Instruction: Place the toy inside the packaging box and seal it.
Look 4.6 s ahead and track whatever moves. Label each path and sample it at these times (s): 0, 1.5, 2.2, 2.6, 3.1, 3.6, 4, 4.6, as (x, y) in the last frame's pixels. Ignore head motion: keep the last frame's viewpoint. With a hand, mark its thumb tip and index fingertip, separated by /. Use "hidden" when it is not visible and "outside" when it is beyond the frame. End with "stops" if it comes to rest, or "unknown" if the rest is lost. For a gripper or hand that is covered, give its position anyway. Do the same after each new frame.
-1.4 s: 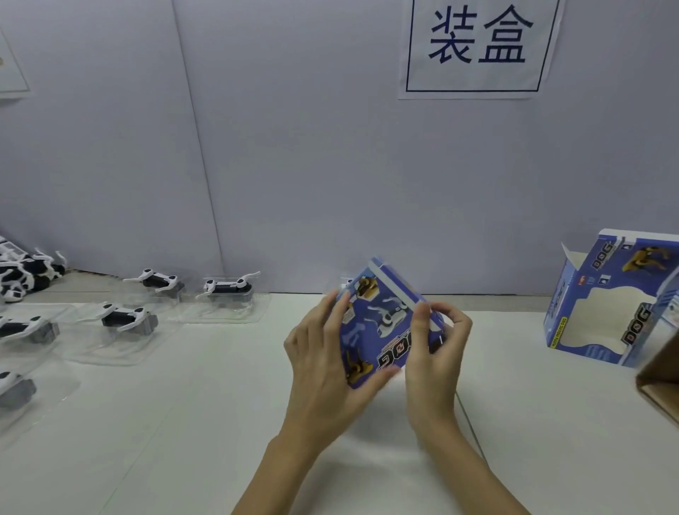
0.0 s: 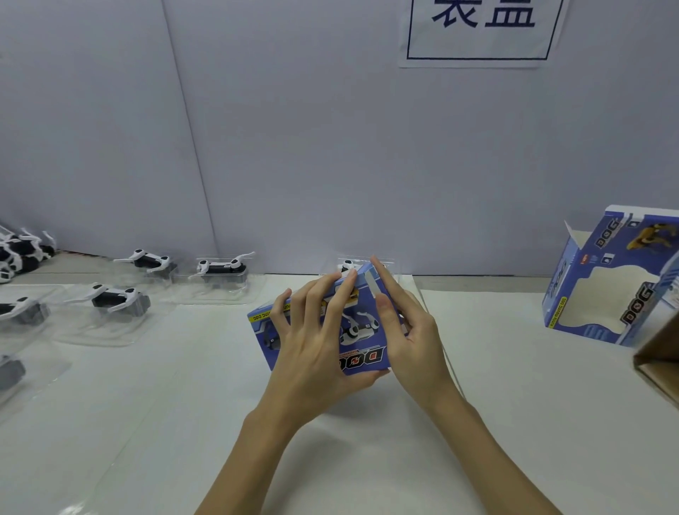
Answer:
blue DOG toy box: (324, 327) (318, 316) (320, 326) (335, 323) (339, 328) (334, 331) (334, 330) (375, 308)
left hand: (390, 363)/(349, 277) (373, 334)/(337, 268) (376, 326)/(333, 276) (372, 334)/(331, 286) (376, 334)/(334, 285) (365, 330)/(324, 286) (363, 335)/(317, 281) (379, 373)/(338, 282)
right hand: (379, 298)/(377, 262) (370, 303)/(371, 257) (378, 300)/(370, 268) (371, 306)/(358, 278) (364, 309)/(358, 279) (349, 310)/(346, 282) (353, 309)/(349, 283) (421, 285)/(429, 278)

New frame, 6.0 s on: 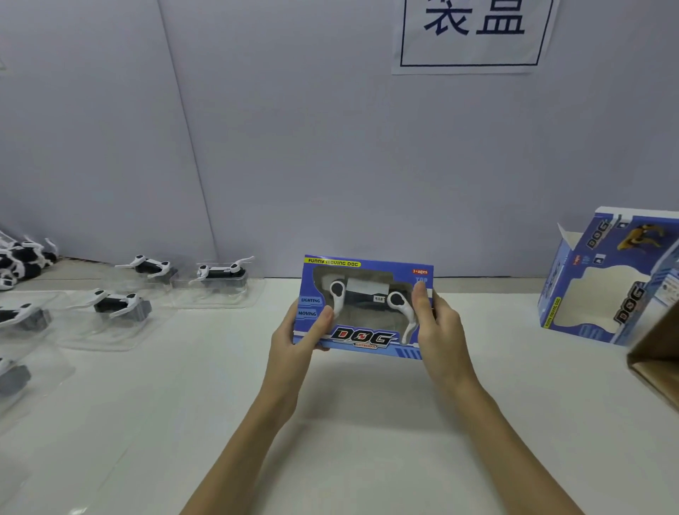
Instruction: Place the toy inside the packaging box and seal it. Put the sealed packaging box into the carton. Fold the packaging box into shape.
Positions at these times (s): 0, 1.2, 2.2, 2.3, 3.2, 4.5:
blue DOG toy box: (366, 307) (561, 190) hidden hidden hidden hidden
blue DOG toy box: (603, 278) (603, 278) (606, 270) (565, 253) (369, 365) (367, 388)
left hand: (328, 311)/(322, 297) (298, 301)/(330, 311) (330, 327)/(349, 349) (332, 329)/(349, 349) (340, 343)/(350, 295) (347, 326)/(341, 320)
right hand: (420, 284)/(400, 291) (552, 233)/(536, 242) (533, 266)/(547, 250) (515, 265)/(521, 250) (417, 300)/(421, 303) (396, 312)/(391, 320)

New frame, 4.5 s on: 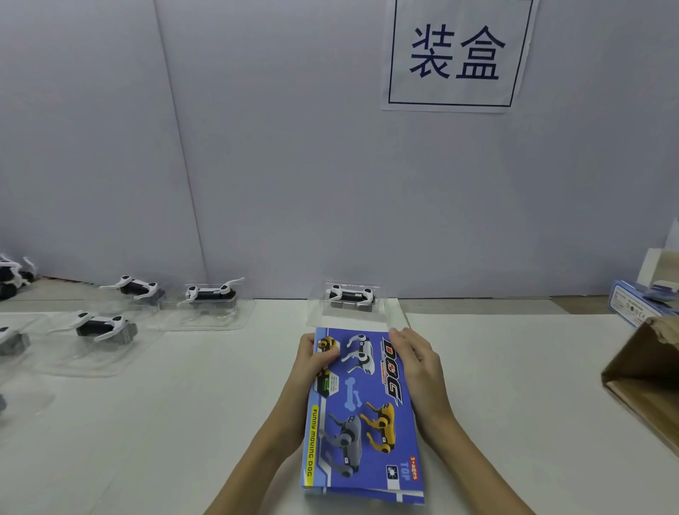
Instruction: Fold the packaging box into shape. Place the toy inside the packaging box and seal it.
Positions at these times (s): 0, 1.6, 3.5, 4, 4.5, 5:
blue DOG toy box: (362, 412) (344, 404) hidden hidden (281, 348) (273, 342)
robot dog toy in clear tray: (103, 330) (103, 330) (103, 330) (112, 334) (293, 271) (384, 329)
left hand: (341, 349)/(336, 344) (324, 340)/(332, 349) unknown
right hand: (387, 335)/(383, 343) (378, 332)/(379, 346) (163, 346)/(155, 338) (111, 343)/(126, 338) (302, 294)/(318, 301) (392, 343)/(409, 350)

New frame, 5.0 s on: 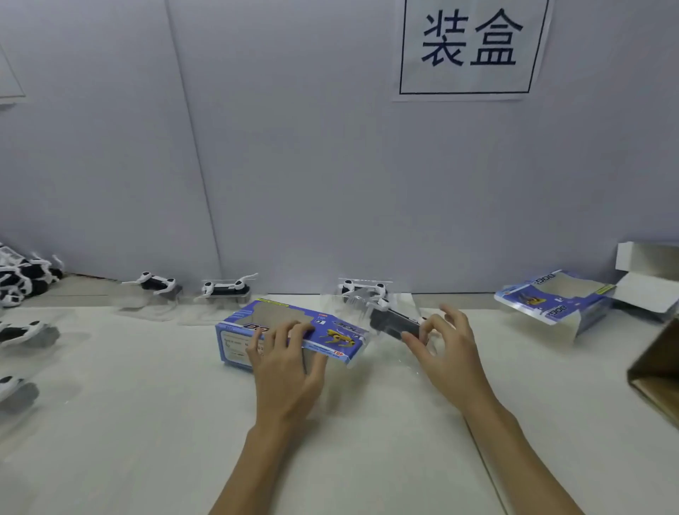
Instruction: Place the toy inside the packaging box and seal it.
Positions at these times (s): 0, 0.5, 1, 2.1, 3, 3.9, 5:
blue DOG toy box: (284, 336) (278, 333) (279, 331) (311, 341) (306, 340) (302, 340) (280, 338)
robot dog toy in clear tray: (396, 324) (409, 334) (391, 378) (393, 361) (387, 359) (386, 360) (385, 373)
left hand: (317, 351)/(313, 332) (300, 339)/(298, 317) (304, 333)/(305, 320) (340, 383)/(343, 342) (335, 377)/(338, 348) (341, 381)/(335, 338) (290, 331)/(297, 344)
right hand: (404, 338)/(420, 345) (430, 346)/(441, 326) (421, 365)/(404, 333) (406, 348)/(419, 323) (416, 342)/(413, 323) (412, 353)/(402, 331) (399, 371)/(398, 345)

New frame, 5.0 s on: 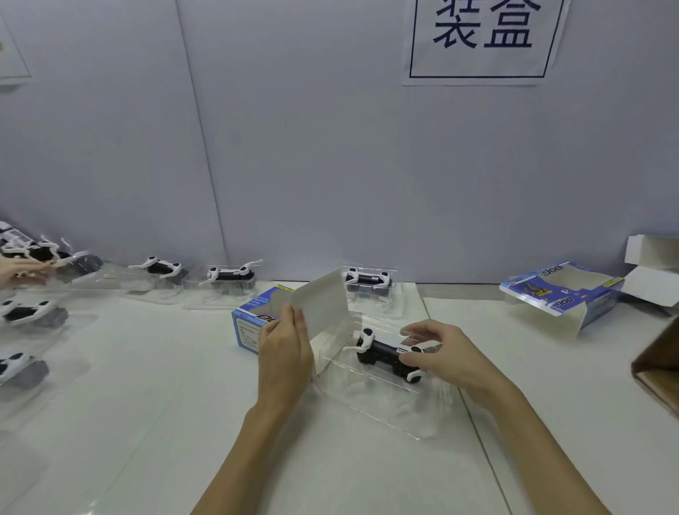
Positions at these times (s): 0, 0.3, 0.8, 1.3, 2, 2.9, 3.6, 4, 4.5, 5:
blue DOG toy box: (284, 322) (283, 321) (282, 322) (330, 329) (341, 330) (358, 345) (367, 350) (366, 352) (374, 310) (346, 330)
robot dog toy in clear tray: (387, 359) (381, 358) (371, 353) (370, 356) (331, 317) hidden hidden hidden hidden hidden
left hand: (294, 315)/(300, 328) (282, 312)/(293, 324) (284, 310)/(293, 327) (353, 329)/(360, 341) (351, 365)/(374, 330) (339, 307)/(313, 279) (354, 301)/(338, 292) (358, 316)/(340, 295) (392, 349)/(333, 277) (383, 376)/(355, 289)
right hand: (402, 357)/(401, 332) (399, 355)/(395, 329) (385, 350)/(388, 326) (389, 334)/(396, 311) (386, 359)/(381, 340) (374, 315)/(398, 263) (400, 288)/(414, 268) (398, 304)/(397, 297) (414, 296)/(416, 284) (394, 313)/(404, 301)

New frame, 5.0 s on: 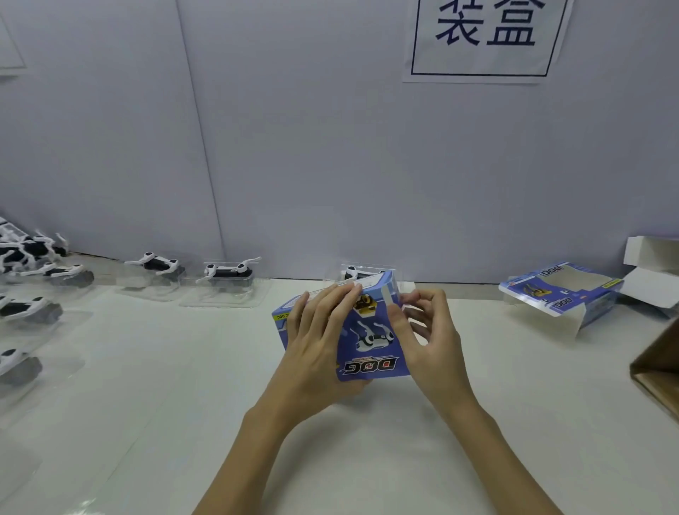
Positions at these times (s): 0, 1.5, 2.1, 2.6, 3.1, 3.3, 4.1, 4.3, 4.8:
blue DOG toy box: (345, 329) (333, 332) (336, 323) (335, 324) (329, 321) (324, 321) (321, 323) (324, 319) (327, 314)
left hand: (381, 375)/(354, 288) (393, 367)/(354, 290) (389, 347)/(324, 276) (387, 345)/(323, 276) (386, 351)/(362, 305) (383, 347)/(360, 312) (373, 340)/(347, 312) (380, 346)/(339, 276) (374, 346)/(308, 262)
right hand: (393, 312)/(404, 300) (386, 317)/(378, 276) (383, 323)/(378, 285) (377, 328)/(379, 283) (380, 324)/(374, 284) (371, 327)/(364, 286) (355, 339)/(353, 293) (357, 332)/(364, 288) (366, 327)/(368, 289)

